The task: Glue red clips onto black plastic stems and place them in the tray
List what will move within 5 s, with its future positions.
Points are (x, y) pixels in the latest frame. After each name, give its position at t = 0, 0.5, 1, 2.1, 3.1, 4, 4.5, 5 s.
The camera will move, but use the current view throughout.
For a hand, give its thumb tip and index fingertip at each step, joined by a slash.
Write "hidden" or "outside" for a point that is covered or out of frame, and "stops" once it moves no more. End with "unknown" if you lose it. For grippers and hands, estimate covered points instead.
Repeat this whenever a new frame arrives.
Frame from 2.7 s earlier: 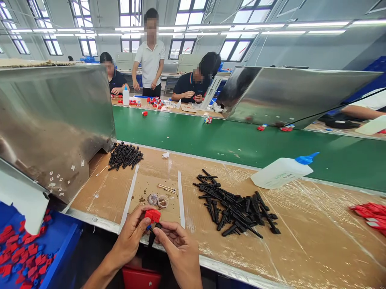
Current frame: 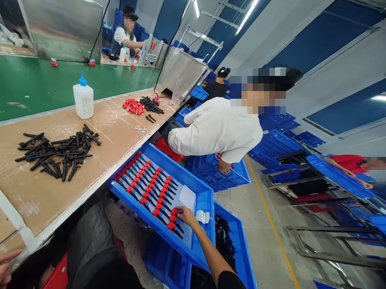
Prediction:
red and blue clip: (175, 212) (167, 185) hidden hidden hidden hidden hidden hidden
black plastic stem: (182, 218) (173, 190) hidden hidden hidden hidden hidden hidden
black plastic stem: hidden hidden (48, 199) outside outside outside outside outside
right hand: (174, 210)/(174, 206) (114, 166)/(113, 160) (54, 199)/(55, 211) outside outside outside outside outside

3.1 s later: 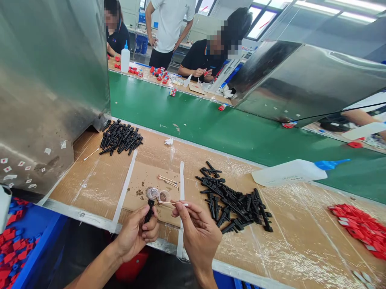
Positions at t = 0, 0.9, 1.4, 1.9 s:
cotton swab: (173, 203) (163, 204) stops
right hand: (179, 205)/(180, 203) (168, 208)/(168, 204) stops

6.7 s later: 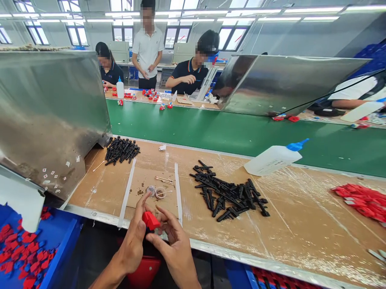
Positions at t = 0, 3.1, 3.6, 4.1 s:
black plastic stem: (149, 232) outside hidden hidden
red and blue clip: (151, 221) outside outside hidden
right hand: (148, 233)/(155, 209) outside outside (222, 223)/(218, 215)

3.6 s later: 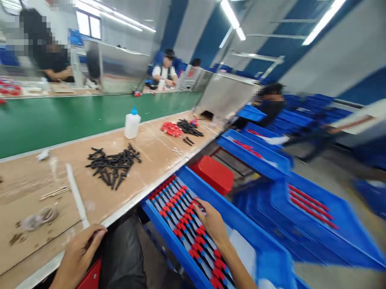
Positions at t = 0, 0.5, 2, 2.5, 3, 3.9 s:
cotton swab: (49, 214) (49, 214) (37, 222) (54, 210) (49, 225) (52, 229)
left hand: (102, 236)/(104, 234) (75, 270)/(83, 274) (25, 246)/(39, 244) (28, 243)/(38, 247) stops
right hand: (193, 205)/(191, 199) (115, 195)/(110, 192) (35, 224)/(34, 223) (53, 210)/(57, 206) (49, 225)/(47, 221) (53, 234)/(41, 230)

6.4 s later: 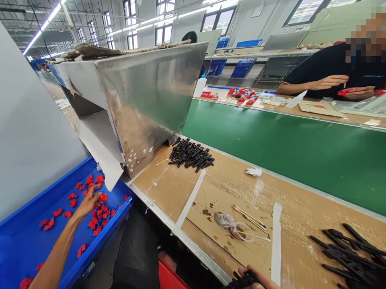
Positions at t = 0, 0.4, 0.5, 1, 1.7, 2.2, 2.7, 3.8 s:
black plastic stem: hidden (229, 277) (236, 280) (239, 276) (234, 270) (227, 279) outside outside
red and blue clip: hidden (159, 221) (185, 224) (232, 249) (237, 254) (238, 266) outside outside

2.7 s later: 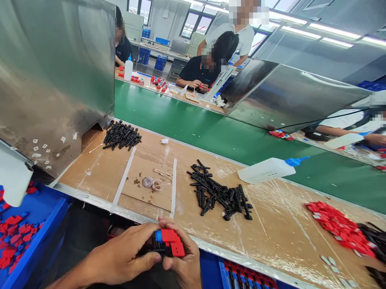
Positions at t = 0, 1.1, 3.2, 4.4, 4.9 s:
black plastic stem: (154, 246) (160, 241) outside hidden hidden
red and blue clip: (171, 241) (172, 237) outside hidden hidden
left hand: (158, 257)/(169, 228) (162, 247)/(167, 230) (187, 235)/(180, 228) (154, 202)/(159, 213) (151, 193)/(155, 202)
right hand: (165, 267)/(166, 225) (166, 247)/(168, 223) outside (175, 191)/(175, 183) (169, 183)/(168, 182)

